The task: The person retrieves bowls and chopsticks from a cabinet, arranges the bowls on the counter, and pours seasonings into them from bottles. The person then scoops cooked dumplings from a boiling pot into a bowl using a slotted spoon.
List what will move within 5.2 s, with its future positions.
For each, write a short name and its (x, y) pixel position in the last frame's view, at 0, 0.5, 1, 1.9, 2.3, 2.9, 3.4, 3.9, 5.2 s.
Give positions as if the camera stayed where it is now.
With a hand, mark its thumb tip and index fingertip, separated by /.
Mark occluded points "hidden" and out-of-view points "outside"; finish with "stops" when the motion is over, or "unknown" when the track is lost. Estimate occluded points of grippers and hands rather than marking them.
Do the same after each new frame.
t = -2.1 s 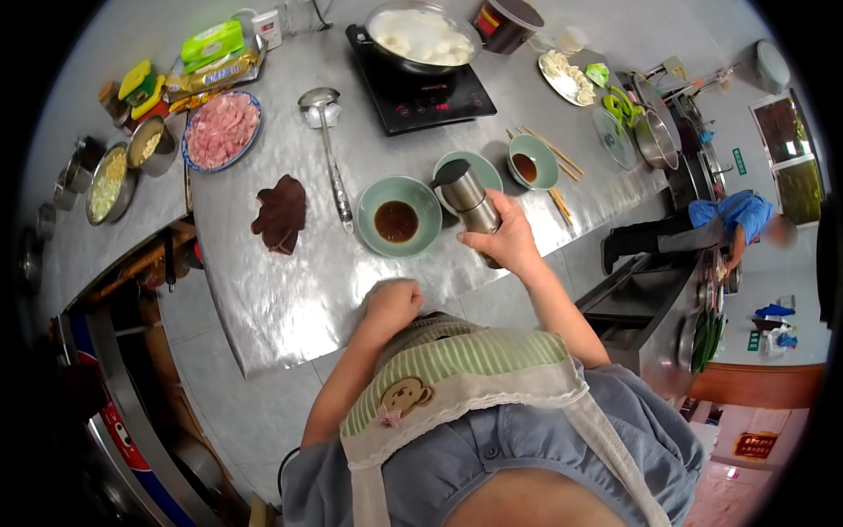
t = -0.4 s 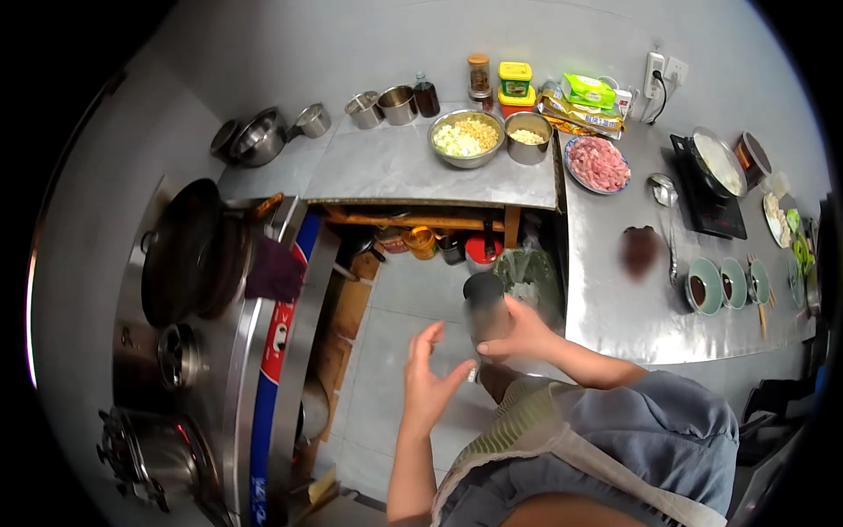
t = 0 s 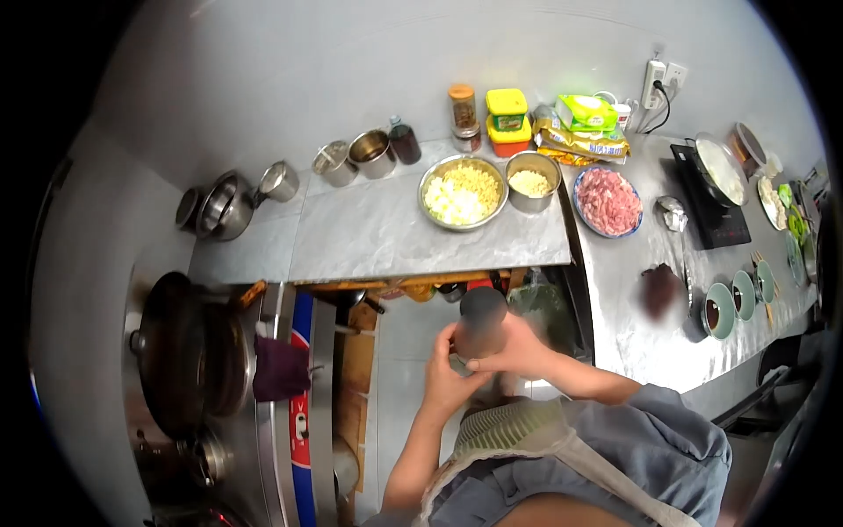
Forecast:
steel seasoning dispenser with black lid: (478, 329) (411, 173) (420, 123) (433, 126) stops
dark glass oil bottle: (404, 142) (404, 142) (404, 142) (404, 142) (404, 142) (403, 138) (387, 176) (381, 218) (682, 432)
small gray bottle cap: (395, 121) (395, 121) (395, 121) (395, 121) (395, 121) (396, 122) (378, 161) (371, 202) (703, 429)
left hand: (495, 367)/(462, 327) (416, 210)/(383, 179) (357, 224)/(355, 211) (359, 210)/(361, 199) (345, 200)/(341, 190) (356, 222)/(355, 215) (361, 191)/(355, 177) (382, 224)/(378, 192) (696, 432)/(716, 420)
right hand: (470, 369)/(464, 311) (387, 209)/(405, 173) (413, 139)/(428, 119) (400, 141)/(405, 146) (390, 145)/(405, 147) (389, 147)/(409, 125) (373, 183)/(394, 161) (377, 229)/(389, 200) (658, 434)/(692, 414)

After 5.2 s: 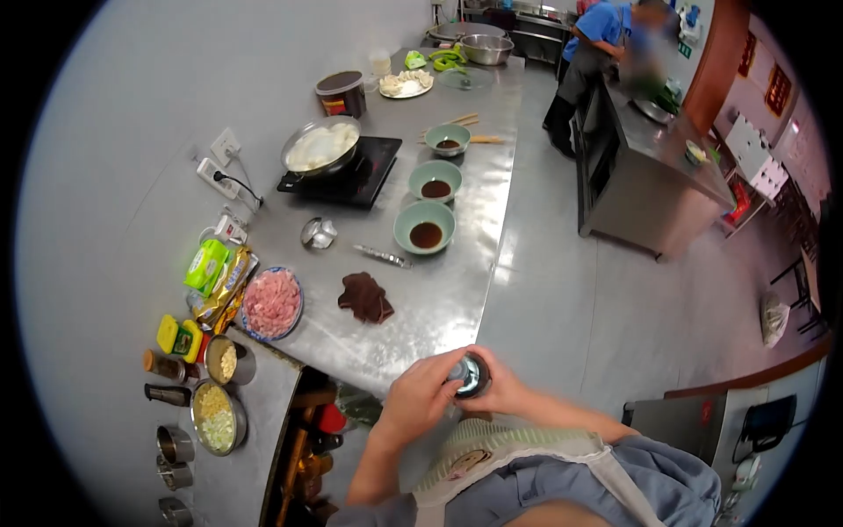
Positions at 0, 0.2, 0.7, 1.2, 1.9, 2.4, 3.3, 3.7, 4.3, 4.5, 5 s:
dark glass oil bottle: (470, 375) (486, 321) (539, 199) (510, 155) (490, 137) (483, 120) (484, 119) (482, 119) (473, 106) (467, 104) (461, 108)
small gray bottle cap: (458, 373) (473, 311) (533, 189) (506, 127) hidden hidden hidden hidden (456, 108) (456, 128) (454, 142)
left hand: (458, 382)/(460, 349) (477, 324)/(476, 296) (537, 199)/(528, 179) (510, 154)/(498, 137) (488, 125)/(479, 113) (478, 109)/(469, 112) (477, 105)/(469, 109) (473, 109)/(466, 109) (456, 124)/(452, 124) (457, 144)/(453, 146) (456, 156)/(454, 160)
right hand: (457, 402)/(463, 350) (478, 360)/(478, 309) (530, 247)/(517, 209) (516, 196)/(493, 168) (500, 159)/(472, 140) (488, 143)/(469, 122) (494, 138)/(472, 120) (493, 138)/(471, 121) (484, 122)/(467, 105) (480, 118)/(461, 100) (475, 119)/(456, 105)

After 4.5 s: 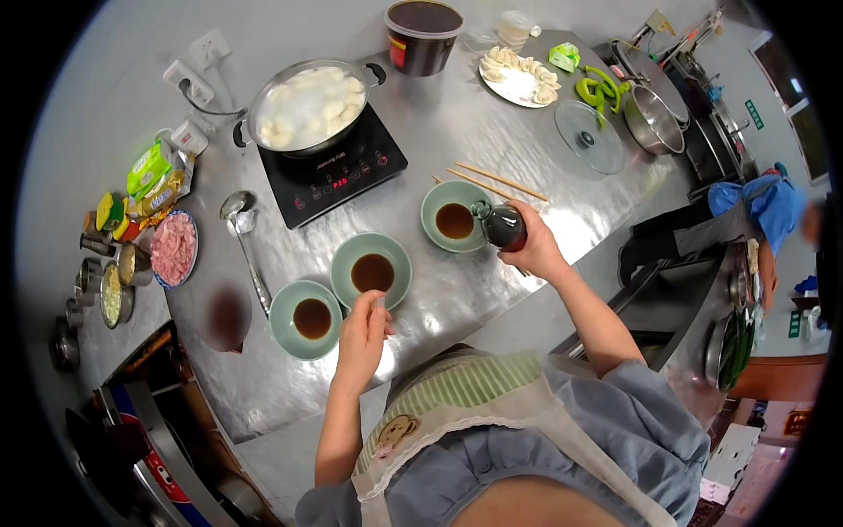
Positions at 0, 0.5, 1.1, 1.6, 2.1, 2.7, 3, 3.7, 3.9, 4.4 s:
dark glass oil bottle: (502, 225) (494, 217) (490, 216) (488, 216) (489, 209) (423, 256) (401, 268) (396, 267) (394, 266) (356, 292)
small gray bottle cap: (381, 303) (372, 312) (372, 315) (372, 317) (371, 318) (351, 338) (327, 353) (308, 352) (307, 353) (289, 360)
left hand: (381, 307)/(385, 295) (372, 315)/(376, 305) (373, 318)/(377, 309) (372, 321)/(375, 310) (372, 323)/(373, 313) (353, 344)/(351, 334) (330, 358)/(329, 349) (310, 359)/(310, 350) (309, 359)/(309, 350) (292, 365)/(290, 357)
right hand: (502, 255)/(508, 204) (501, 243)/(498, 198) (499, 239)/(495, 196) (498, 239)/(492, 197) (491, 238)/(491, 195) (439, 281)/(422, 234) (425, 289)/(400, 247) (421, 287)/(394, 246) (411, 292)/(391, 246) (376, 316)/(348, 270)

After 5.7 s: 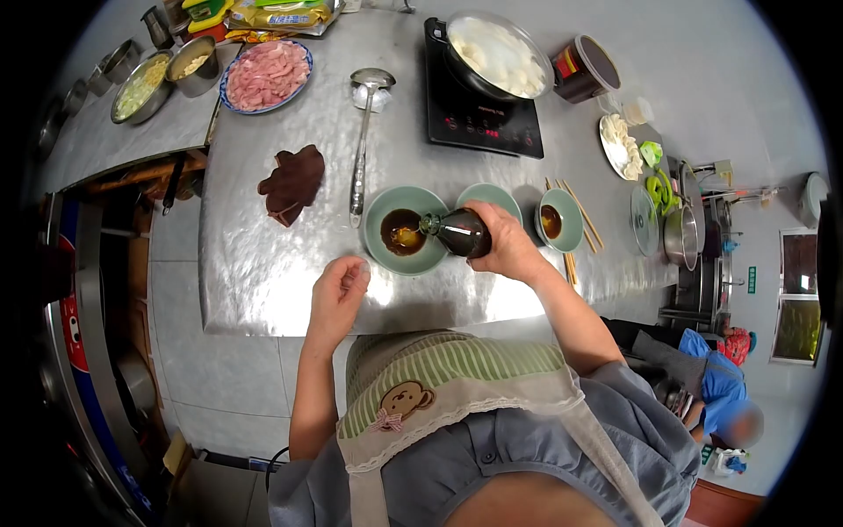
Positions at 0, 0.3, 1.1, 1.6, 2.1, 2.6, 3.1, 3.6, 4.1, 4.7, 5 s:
dark glass oil bottle: (460, 232) (477, 232) (577, 246) (532, 259) (505, 261) (508, 257) (492, 265) (473, 283) (361, 318) (279, 297) (278, 300)
small gray bottle cap: hidden hidden hidden hidden hidden (484, 493) (492, 250) (477, 280) (357, 341) (274, 298) hidden
right hand: (475, 260)/(466, 209) (481, 265)/(481, 208) (564, 270)/(584, 229) (529, 284)/(542, 235) (505, 285)/(515, 238) (503, 284)/(521, 234) (486, 295)/(504, 237) (468, 314)/(481, 255) (357, 342)/(347, 282) (310, 302)/(317, 231) (247, 240)/(271, 196)

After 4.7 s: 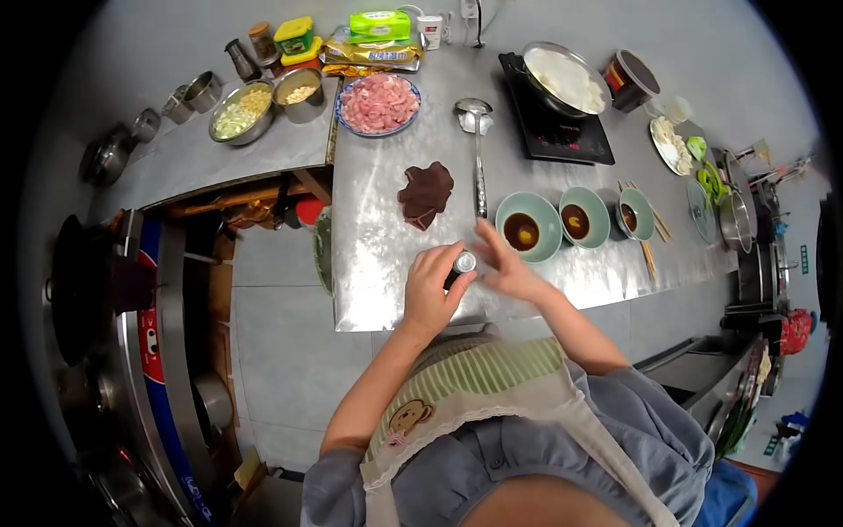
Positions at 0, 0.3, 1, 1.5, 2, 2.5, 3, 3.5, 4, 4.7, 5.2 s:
dark glass oil bottle: (457, 269) (453, 274) (454, 275) (454, 272) (360, 266) (160, 147) (204, 77) (221, 81) stops
small gray bottle cap: (465, 262) hidden hidden hidden (337, 257) (134, 139) (190, 66) (206, 65) (202, 52) hidden hidden
left hand: (472, 275)/(461, 245) (465, 275)/(455, 246) (461, 279)/(447, 240) (463, 285)/(437, 228) (352, 283)/(325, 220) (169, 142)/(140, 137) (208, 75)/(188, 66) (225, 75)/(206, 67) (201, 80)/(196, 71) (404, 234)/(411, 191) (431, 223)/(433, 197)
right hand: (476, 276)/(478, 219) (440, 218)/(446, 189) (433, 226)/(432, 219) (482, 224)/(459, 209) (358, 299)/(385, 245) (346, 260)/(363, 227) (341, 254)/(366, 222) (339, 252)/(367, 219) (337, 249)/(366, 218) (378, 389)/(391, 370) (462, 406)/(469, 392)

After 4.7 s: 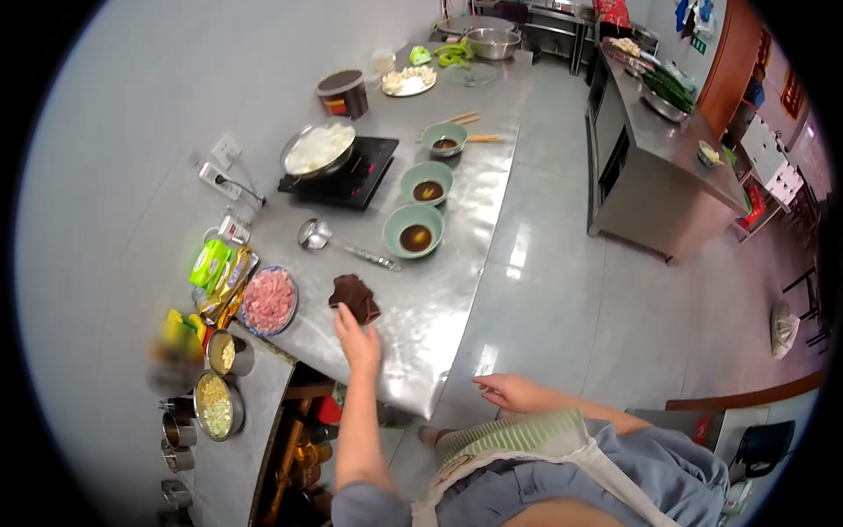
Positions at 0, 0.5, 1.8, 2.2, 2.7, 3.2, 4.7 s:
long steel ladle: (345, 248) (345, 248) (330, 193) (352, 139) (331, 114) (323, 130) (350, 111)
left hand: (370, 326)/(340, 304) (375, 305)/(356, 294) (363, 173)/(359, 172) (392, 151)/(382, 151) (387, 272)/(370, 277) (386, 269)/(369, 277) unknown
right hand: (484, 398)/(472, 381) (534, 337)/(524, 327) (448, 144)/(435, 144) (409, 128)/(403, 135) (365, 104)/(361, 102) (352, 111)/(348, 113) (386, 94)/(372, 92)

